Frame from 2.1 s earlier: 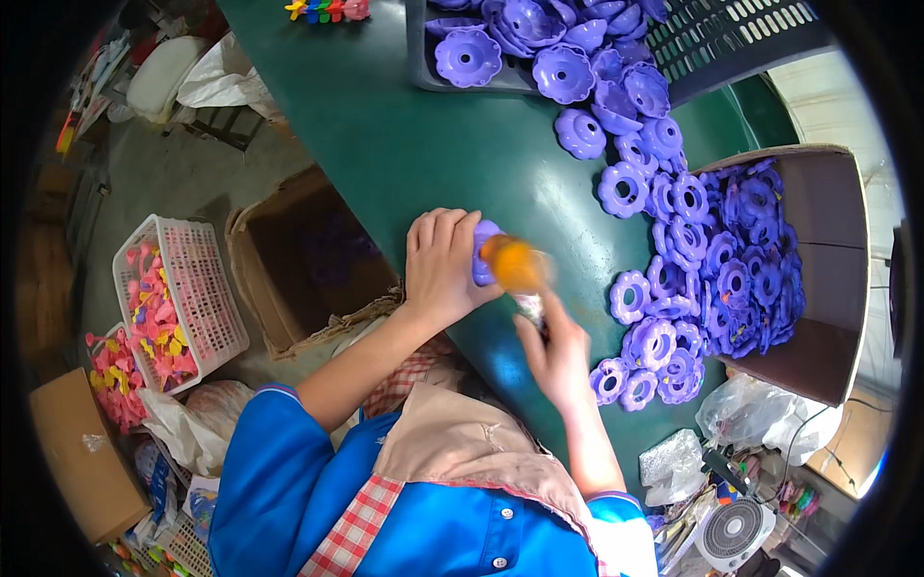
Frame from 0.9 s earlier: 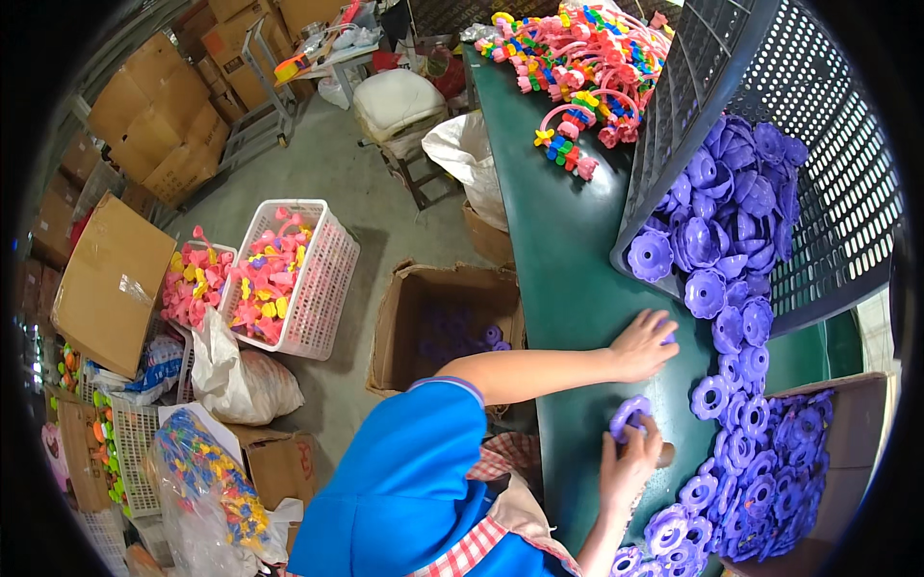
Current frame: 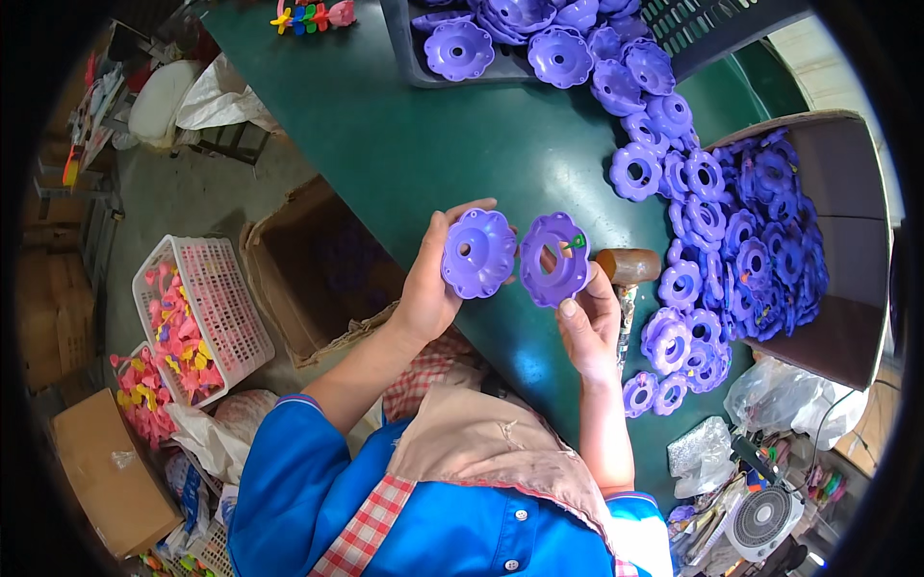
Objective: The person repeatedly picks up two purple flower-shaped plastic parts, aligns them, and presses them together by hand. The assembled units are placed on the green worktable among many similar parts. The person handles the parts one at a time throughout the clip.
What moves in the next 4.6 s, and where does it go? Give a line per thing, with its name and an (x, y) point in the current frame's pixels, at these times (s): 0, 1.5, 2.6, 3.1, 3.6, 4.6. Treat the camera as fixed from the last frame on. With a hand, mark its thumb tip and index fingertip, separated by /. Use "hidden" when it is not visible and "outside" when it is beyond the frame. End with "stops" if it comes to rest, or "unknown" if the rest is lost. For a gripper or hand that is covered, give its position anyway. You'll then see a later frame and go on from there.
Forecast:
amber-headed mallet: (625, 288) (676, 285) (617, 286) stops
purple flower bowl: (479, 252) (497, 256) (541, 313) (538, 323) (544, 348) (527, 325)
purple flower ring: (554, 260) hidden (538, 334) (534, 340) (541, 360) (521, 340)
left hand: (428, 209)/(490, 204) (512, 285)/(486, 211) (551, 346)/(555, 299) (556, 358)/(558, 301) (557, 363)/(567, 329) (544, 359)/(548, 311)
right hand: (558, 304)/(560, 281) (648, 316)/(677, 277) (531, 331)/(546, 286) (541, 348)/(556, 326) (531, 400)/(560, 323) (531, 353)/(541, 329)

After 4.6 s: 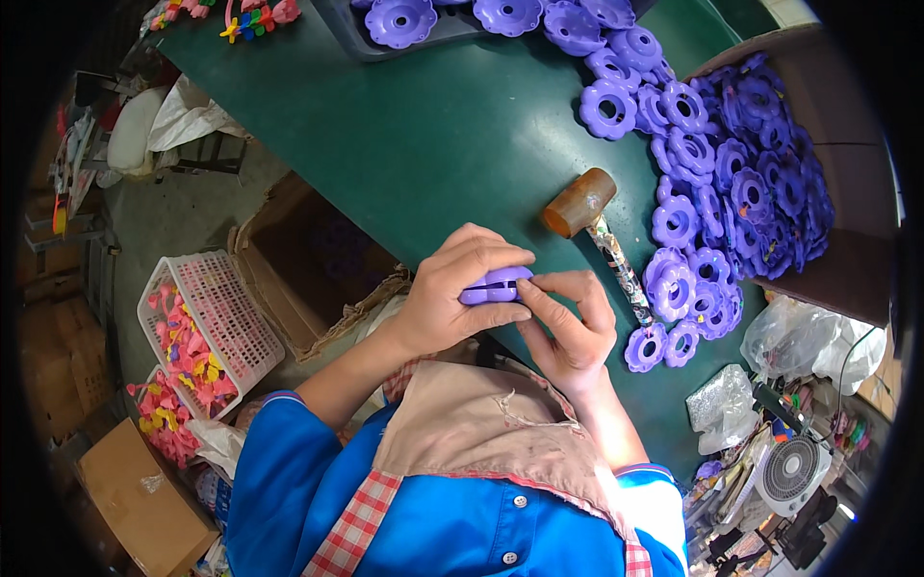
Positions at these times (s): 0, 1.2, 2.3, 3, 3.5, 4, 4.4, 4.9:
purple flower bowl: (497, 278) (508, 314) (271, 253) hidden hidden hidden hidden hidden
purple flower ring: (494, 296) (507, 327) hidden hidden hidden hidden hidden hidden
purple flower bowl: (508, 10) (508, 10) (508, 10) (461, 22) (462, 177) (461, 239) stops
purple flower ring: (674, 221) (674, 221) (680, 200) (572, 188) (521, 245) (534, 240) (516, 245) (486, 240)
left hand: (529, 316)/(525, 263) (537, 338)/(528, 300) (428, 205)/(423, 170) (466, 42)/(474, 8) (475, 212)/(480, 158) (409, 197)/(473, 194) (402, 208)/(463, 186) (432, 232)/(470, 191)
right hand: (517, 312)/(519, 283) (470, 345)/(489, 270) (656, 215)/(677, 191) (572, 226)/(580, 206) (528, 290)/(538, 264) (571, 252)/(549, 217) (539, 267)/(534, 213) (480, 283)/(502, 214)

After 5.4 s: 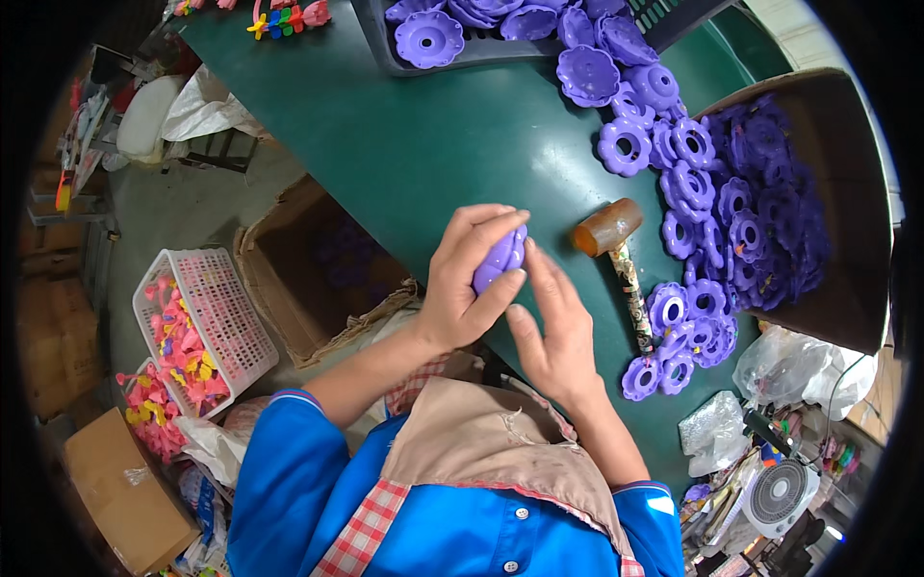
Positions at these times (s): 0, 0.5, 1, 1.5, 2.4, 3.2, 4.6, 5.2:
amber-headed mallet: (619, 255) (570, 247) (632, 210) (625, 259) (643, 280) stops
purple flower bowl: (498, 260) (475, 240) (462, 242) (415, 242) hidden hidden hidden hidden
purple flower bowl: (588, 75) (588, 75) (588, 75) (588, 75) (516, 116) (503, 250) (521, 266) (518, 275)
purple flower ring: (624, 146) (624, 146) (624, 146) (624, 146) (540, 243) (580, 260) (572, 269) (541, 280)
left hand: (524, 278)/(520, 219) (506, 266)/(469, 196) (497, 267)/(464, 200) (455, 266)/(399, 207) (525, 134)/(508, 85) (464, 198)/(521, 207) (491, 251)/(526, 212) (514, 275)/(535, 227)
right hand: (502, 314)/(524, 245) (572, 273)/(615, 233) (624, 253)/(636, 216) (615, 295)/(635, 266) (533, 281)/(542, 241) (585, 299)/(585, 239) (550, 322)/(579, 245) (515, 324)/(533, 265)

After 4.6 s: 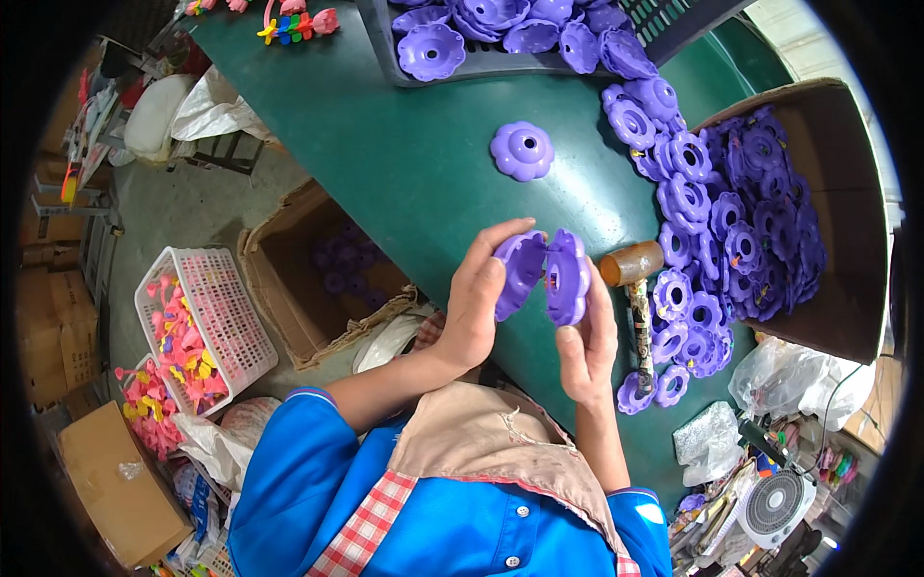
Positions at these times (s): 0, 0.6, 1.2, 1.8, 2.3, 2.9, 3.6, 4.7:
amber-headed mallet: (637, 290) (637, 290) (659, 264) (599, 300) (599, 300) (599, 300) (599, 300) (632, 285)
purple flower bowl: (517, 273) (514, 281) (498, 251) (382, 240) hidden hidden hidden hidden
purple flower ring: (566, 277) (536, 286) hidden hidden hidden hidden hidden hidden
purple flower bowl: (521, 150) (521, 150) (521, 150) (521, 150) (520, 174) (469, 227) (487, 246) (488, 246)
purple flower ring: (670, 293) (670, 293) (670, 293) (670, 293) (588, 197) (544, 209) (535, 247) hidden
left hand: (488, 258)/(524, 221) (510, 281)/(532, 236) (512, 279)/(495, 206) (428, 258)/(374, 211) (536, 190)/(528, 146) (427, 188)/(481, 177) (460, 221)/(498, 191) (508, 281)/(498, 207)
right hand: (544, 329)/(575, 255) (511, 330)/(529, 273) (655, 286)/(669, 257) (643, 308)/(667, 282) (588, 204)/(613, 179) (565, 252)/(553, 197) (516, 283)/(536, 215) (613, 332)/(620, 305)

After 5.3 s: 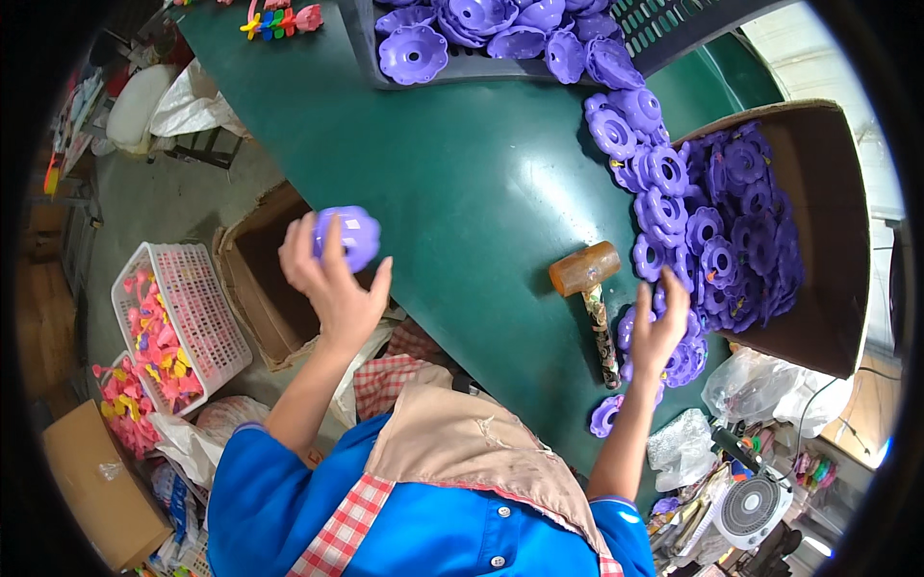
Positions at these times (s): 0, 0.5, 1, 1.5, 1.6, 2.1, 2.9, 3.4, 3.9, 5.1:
amber-headed mallet: (592, 294) (592, 294) (592, 294) (592, 294) (592, 294) (592, 294) (576, 292) (569, 263) (600, 284) (600, 284)
purple flower bowl: (413, 53) (461, 66) (473, 216) (487, 265) (492, 269) (492, 281) (466, 234) (457, 245) (497, 314) (268, 257)
purple flower ring: (648, 257) (601, 225) (561, 267) (557, 275) (556, 276) (518, 288) hidden hidden (498, 334) hidden
left hand: (397, 259)/(352, 216) (452, 84)/(460, 51) (485, 224)/(481, 188) (457, 212)/(512, 219) (464, 216)/(517, 222) (481, 237)/(522, 231) (485, 280)/(493, 225) (476, 274)/(450, 211) (526, 355)/(523, 271) (348, 274)/(320, 241)
right hand: (636, 285)/(656, 266) (594, 263)/(599, 242) (595, 288)/(555, 231) (552, 324)/(573, 242) (548, 326)/(573, 243) (500, 333)/(526, 262) (579, 318)/(596, 286) (562, 298)/(585, 263) (502, 332)/(510, 287) (624, 240)/(672, 212)

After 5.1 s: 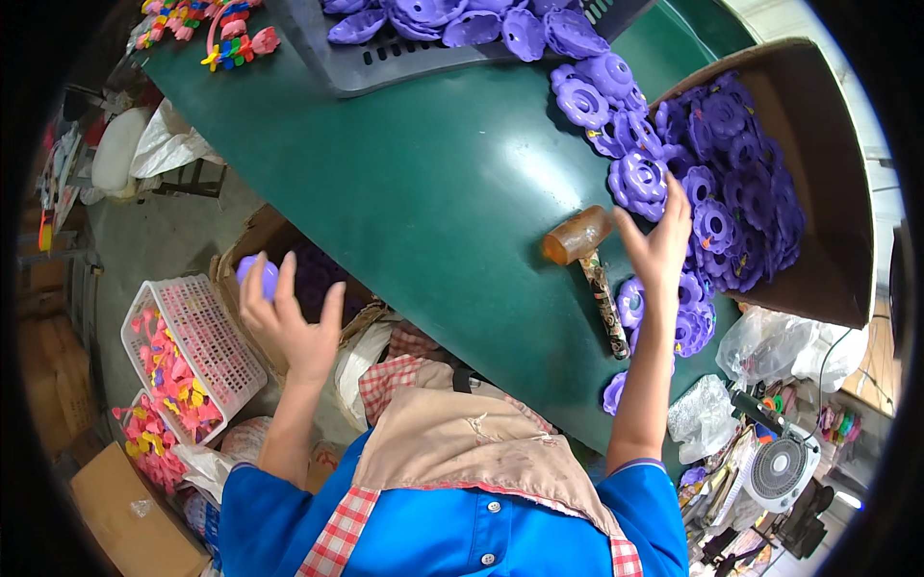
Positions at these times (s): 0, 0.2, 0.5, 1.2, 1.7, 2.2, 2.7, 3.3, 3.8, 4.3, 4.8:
amber-headed mallet: (591, 261) (591, 261) (591, 261) (591, 261) (591, 261) (591, 261) (591, 261) (612, 308) (606, 258) (616, 256) (616, 256)
purple flower bowl: (524, 35) (524, 35) (517, 29) (432, 226) (451, 248) (459, 255) (462, 270) (449, 247) (297, 246) hidden hidden
purple flower ring: (640, 180) (618, 158) (575, 149) (512, 233) (514, 250) (501, 256) (481, 261) hidden hidden hidden hidden
purple flower bowl: hidden hidden hidden hidden hidden hidden hidden hidden hidden (435, 1) (456, 170)
purple flower ring: hidden hidden hidden (587, 176) (587, 176) (587, 176) (587, 176) (587, 176) (587, 176) (590, 179) (530, 244)
purple flower ring: hidden hidden hidden hidden hidden hidden hidden hidden (601, 188) (577, 200) (584, 198)
left hand: (338, 282)/(304, 254) (436, 186)/(419, 140) (513, 57)/(536, 37) (417, 216)/(441, 192) (404, 219)/(453, 197) (433, 235)/(465, 204) (467, 277)/(473, 219) (474, 275)/(443, 205) (374, 253)/(319, 215) (465, 40)/(472, 2) (464, 208)/(479, 159)
right hand: (613, 211)/(658, 176) (602, 182)/(628, 150) (567, 180)/(582, 153) (509, 254)/(511, 247) (506, 271)/(519, 227) (488, 282)/(505, 225) (481, 315)/(484, 245) (555, 312)/(571, 275) (613, 275)/(632, 249) (575, 196)/(601, 158) (527, 231)/(529, 208)

